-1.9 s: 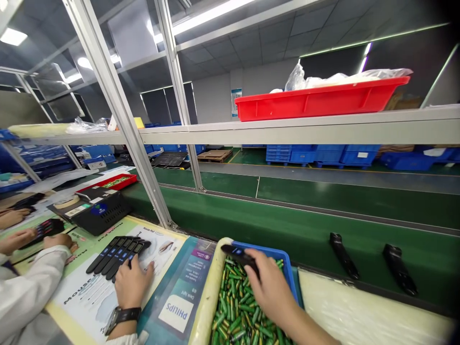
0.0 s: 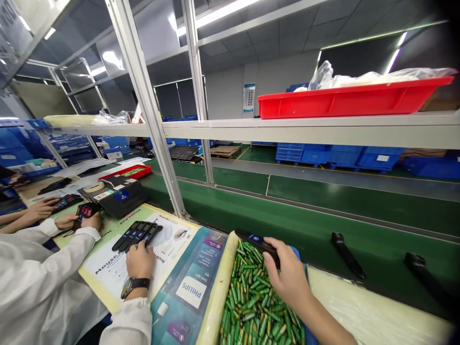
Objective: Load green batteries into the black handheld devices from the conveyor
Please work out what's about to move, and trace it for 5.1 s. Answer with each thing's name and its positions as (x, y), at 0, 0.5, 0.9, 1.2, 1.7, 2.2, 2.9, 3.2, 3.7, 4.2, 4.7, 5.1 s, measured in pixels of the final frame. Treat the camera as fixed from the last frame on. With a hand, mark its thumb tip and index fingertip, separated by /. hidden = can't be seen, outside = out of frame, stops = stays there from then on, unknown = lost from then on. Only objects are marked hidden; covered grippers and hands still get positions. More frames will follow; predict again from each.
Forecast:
black handheld device: (259, 244) (308, 236) (317, 239) (399, 261) (399, 261) (399, 261) (399, 261) (399, 261) (399, 261) hidden hidden hidden
black handheld device: (147, 238) (158, 238) (222, 255) (250, 267) (252, 259) (320, 245) (437, 260) stops
black handheld device: hidden (142, 240) (142, 240) (142, 240) (147, 231) (210, 249) (266, 243) (270, 232) (327, 233) (378, 248) stops
black handheld device: hidden hidden hidden hidden hidden hidden (156, 243) (157, 238) (176, 238) (255, 269) (277, 244) (316, 236)
left hand: (149, 247)/(144, 242) (153, 247)/(152, 241) (203, 264)/(210, 252) (217, 265)/(224, 252) (153, 234)/(149, 228) (199, 258)/(204, 245) (194, 245)/(190, 234) (164, 243)/(159, 236) (172, 246)/(171, 240) (221, 269)/(229, 259) (166, 236)/(157, 230) (148, 240)/(146, 236)
right hand: (265, 258)/(263, 245) (300, 231)/(305, 226) (305, 235)/(315, 229) (254, 276)/(246, 256) (257, 258)/(253, 249) (314, 233)/(326, 232) (267, 260)/(261, 241) (265, 251)/(260, 238) (319, 227)/(324, 231) (252, 278)/(241, 256) (268, 263)/(263, 247) (290, 236)/(290, 230)

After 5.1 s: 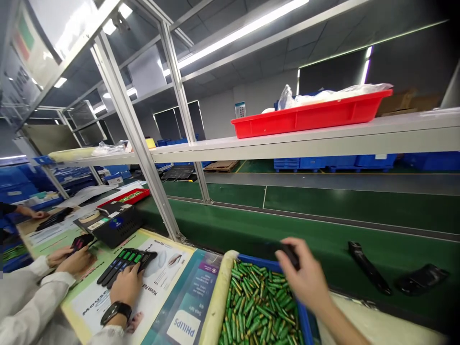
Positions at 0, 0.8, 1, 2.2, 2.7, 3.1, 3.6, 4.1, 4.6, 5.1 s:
black handheld device: (287, 253) (360, 267) (360, 267) (360, 267) (360, 267) (360, 267) hidden hidden hidden hidden
black handheld device: (144, 262) (227, 285) (229, 284) (312, 258) (312, 258) (312, 258) (312, 258) (312, 258) (312, 258) hidden
black handheld device: hidden (126, 271) (135, 261) (228, 280) (288, 238) (312, 246) stops
black handheld device: hidden hidden hidden hidden (145, 263) (166, 264) (223, 271) (294, 243) (360, 256) (360, 256)
black handheld device: hidden hidden hidden hidden hidden (140, 276) (140, 276) (146, 270) (198, 282) (224, 303)
left hand: (141, 270)/(140, 265) (204, 284)/(208, 269) (152, 263)/(146, 255) (212, 296)/(215, 275) (161, 267)/(154, 261) (180, 276)/(180, 262) (187, 282)/(182, 266) (145, 276)/(140, 272) (188, 299)/(191, 283) (204, 313)/(211, 293)
right hand: (280, 252)/(282, 245) (248, 305)/(240, 280) (254, 296)/(249, 280) (247, 301)/(240, 278) (293, 236)/(301, 237) (293, 245)/(304, 233) (250, 302)/(241, 280) (292, 238)/(299, 240) (265, 260)/(263, 243) outside

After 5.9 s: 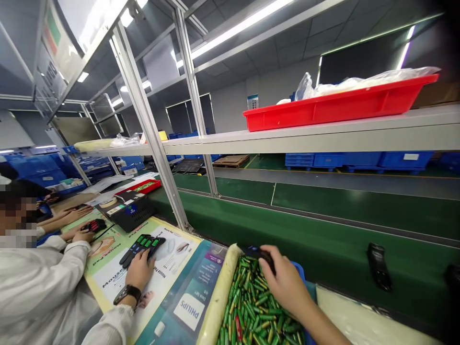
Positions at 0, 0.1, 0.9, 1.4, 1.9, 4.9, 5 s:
black handheld device: (259, 255) (288, 237) (321, 242) (321, 242) (321, 242) hidden hidden
black handheld device: (152, 248) (151, 247) (238, 263) (297, 228) (318, 238) outside outside
black handheld device: hidden hidden hidden (151, 240) (204, 247) outside outside
black handheld device: hidden hidden hidden hidden (135, 243) (323, 239) (350, 244)
left hand: (154, 253)/(150, 247) (149, 254)/(148, 250) (201, 265)/(203, 252) (146, 252)/(142, 248) (205, 262)/(204, 255) unknown
right hand: (263, 256)/(262, 247) (287, 236)/(291, 232) (248, 277)/(243, 259) (291, 230)/(296, 229) (308, 232)/(315, 235) (305, 239)/(317, 230) (293, 237)/(299, 228)

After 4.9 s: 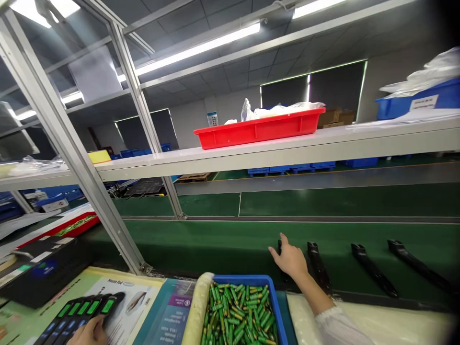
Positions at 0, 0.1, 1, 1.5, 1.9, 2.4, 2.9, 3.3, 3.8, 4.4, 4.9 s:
black handheld device: (281, 251) (300, 255) (300, 255) (300, 255) (300, 255) (300, 255) (300, 255) (300, 255) (300, 255) (300, 255) hidden
black handheld device: hidden hidden (231, 256) (273, 259) (258, 255) (225, 255) (262, 240) (252, 249) stops
black handheld device: hidden hidden (86, 322) (143, 302) (176, 279) (169, 281) (173, 276) (178, 266) (201, 264) (260, 251) (214, 247)
black handheld device: hidden hidden hidden hidden hidden hidden hidden hidden (63, 324) (99, 304) (186, 293)
right hand: (271, 247)/(279, 234) (261, 248)/(265, 237) (239, 266)/(239, 260) (272, 248)/(276, 248) (269, 247)/(272, 242) (238, 266)/(236, 255) (265, 241)/(272, 242) (252, 259)/(255, 241) (234, 280)/(237, 265) (267, 241)/(276, 246) (215, 321)/(210, 278)

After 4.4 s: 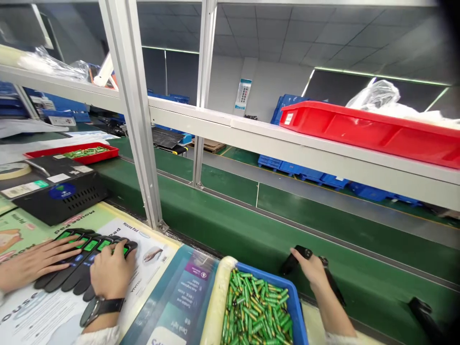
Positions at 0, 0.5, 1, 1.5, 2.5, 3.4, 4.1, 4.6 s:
black handheld device: (295, 259) (317, 270) (317, 270) (317, 270) (317, 270) (317, 270) hidden hidden
black handheld device: (124, 251) (245, 290) (275, 265) (295, 258) (436, 302) stops
black handheld device: hidden (126, 260) (125, 258) (188, 259) (265, 288) (353, 275) stops
black handheld device: hidden (110, 263) (110, 263) (110, 263) (119, 250) (236, 279) (310, 259) (313, 257)
black handheld device: hidden hidden hidden hidden hidden hidden (115, 250) (229, 264)
left hand: (133, 245)/(125, 241) (239, 304)/(248, 290) (128, 257)/(116, 250) (179, 272)/(182, 260) (115, 254)/(103, 253) (202, 286)/(211, 274) (109, 252)/(96, 250) (197, 274)/(205, 261)
right hand: (293, 247)/(295, 252) (248, 313)/(243, 268) (275, 271)/(273, 259) (284, 255)/(291, 247) (262, 289)/(261, 280) (262, 281)/(261, 252) (295, 258)/(298, 253) (289, 258)/(295, 245)

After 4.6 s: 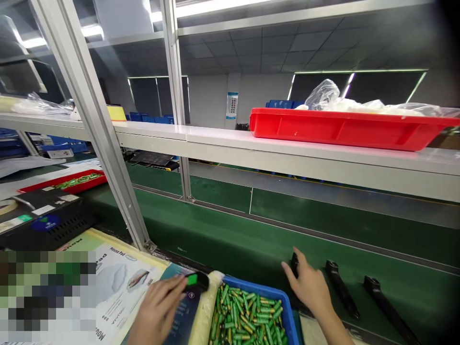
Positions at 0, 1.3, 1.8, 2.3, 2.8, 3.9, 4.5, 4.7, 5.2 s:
black handheld device: (295, 264) (388, 305) (388, 305) (388, 305) (388, 305) (388, 305) hidden hidden hidden
black handheld device: (188, 283) (294, 264) (411, 321) (411, 321) (411, 321) (411, 321) (411, 321) (411, 321) hidden
black handheld device: hidden (115, 283) (257, 298) (316, 278) (371, 312) stops
black handheld device: hidden hidden hidden (100, 291) (233, 310) (298, 268) (315, 283) stops
black handheld device: hidden hidden hidden hidden (94, 299) (136, 276) (234, 300) (230, 291) (289, 270)
black handheld device: hidden hidden hidden hidden (77, 302) hidden hidden (89, 277) (110, 275)
left hand: (179, 296)/(186, 280) (109, 289)/(111, 279) (174, 308)/(175, 289) (104, 291)/(90, 286) (208, 317)/(220, 301) (136, 281)/(136, 269) (191, 290)/(193, 268) (126, 267)/(107, 260) (108, 283)/(104, 274)
right hand: (282, 266)/(289, 251) (284, 261)/(292, 252) (247, 317)/(242, 287) (283, 260)/(289, 259) (251, 295)/(248, 263) (292, 259)/(299, 256) (242, 309)/(234, 289) (243, 302)/(235, 287) (286, 259)/(291, 255)

